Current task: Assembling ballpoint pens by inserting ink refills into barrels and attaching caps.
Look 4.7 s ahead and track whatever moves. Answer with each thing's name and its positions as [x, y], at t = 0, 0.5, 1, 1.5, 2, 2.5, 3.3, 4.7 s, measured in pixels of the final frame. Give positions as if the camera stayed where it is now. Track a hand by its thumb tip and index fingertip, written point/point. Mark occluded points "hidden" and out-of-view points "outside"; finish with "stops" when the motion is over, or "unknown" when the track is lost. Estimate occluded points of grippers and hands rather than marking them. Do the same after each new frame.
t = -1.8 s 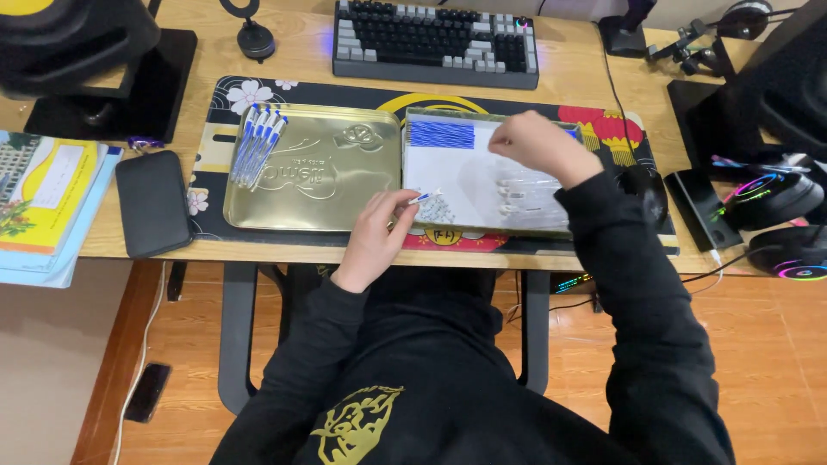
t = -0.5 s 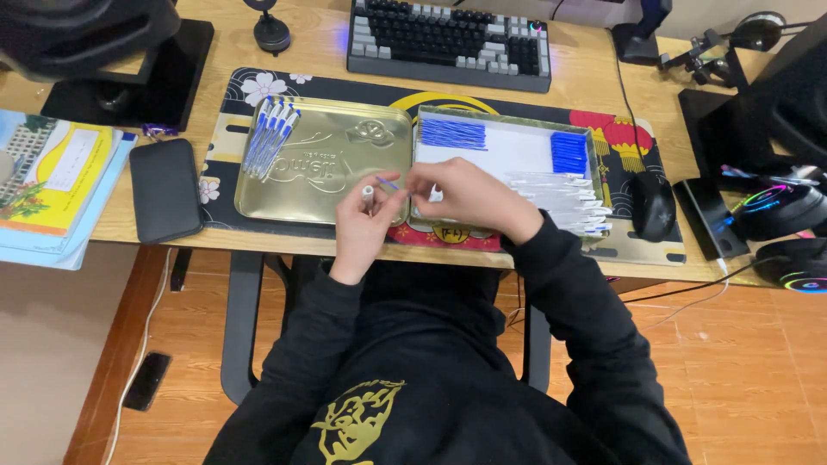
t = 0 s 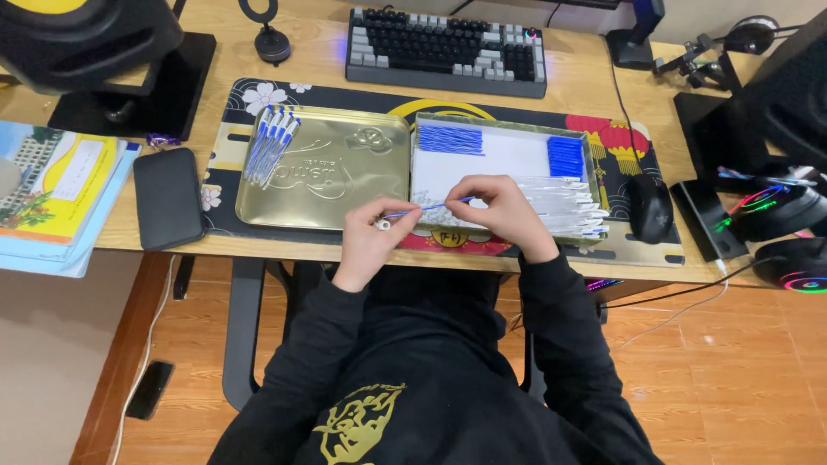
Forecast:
clear pen barrel with white clip: [386, 221] [402, 204] [408, 211] [411, 210] [419, 211] [406, 210] [419, 209] [432, 232]
thin blue ink refill: [433, 207] [482, 168] [484, 172] [480, 176] [457, 189] [411, 208] [423, 207] hidden
blue pen grip cap: hidden hidden hidden hidden hidden hidden [554, 140] [475, 217]
left hand: [425, 214]/[420, 204] [418, 207]/[407, 193] [425, 215]/[414, 210] [424, 217]/[414, 211] [430, 220]/[424, 207] [425, 210]/[425, 200] [432, 214]/[431, 205] [451, 234]/[461, 219]
right hand: [447, 206]/[443, 203] [499, 160]/[496, 158] [509, 160]/[505, 156] [502, 165]/[499, 159] [470, 177]/[468, 173] [532, 152]/[527, 147] [549, 164]/[557, 164] [491, 207]/[487, 202]

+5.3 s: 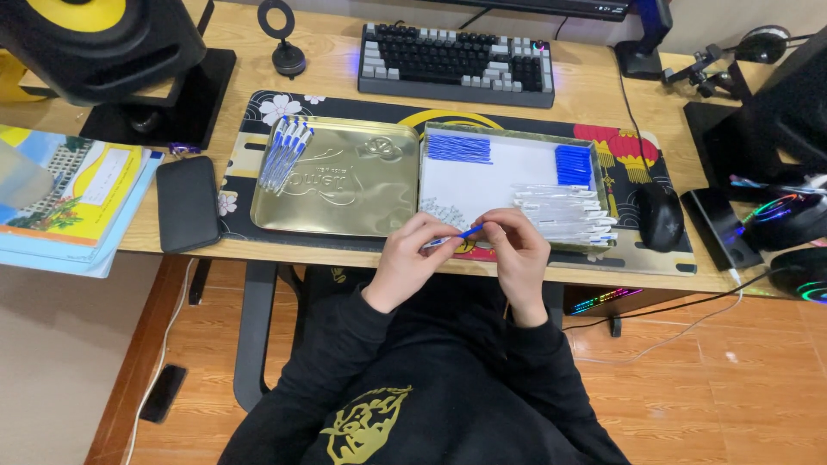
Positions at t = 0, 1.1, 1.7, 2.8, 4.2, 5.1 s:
clear pen barrel with white clip: [438, 242] [435, 239] [440, 238] [440, 225] [453, 194] [454, 187]
blue pen grip cap: [472, 231] [463, 231] [428, 242] [426, 224] [441, 195] [443, 188]
left hand: [460, 242]/[461, 235] [459, 238]/[459, 227] [448, 240]/[452, 230] [443, 233]/[427, 213] [451, 203]/[442, 190] [454, 193]/[448, 170]
right hand: [489, 221]/[485, 219] [473, 226]/[473, 221] [457, 231]/[459, 226] [458, 235]/[460, 231] [469, 230]/[456, 213] [479, 222]/[481, 185]

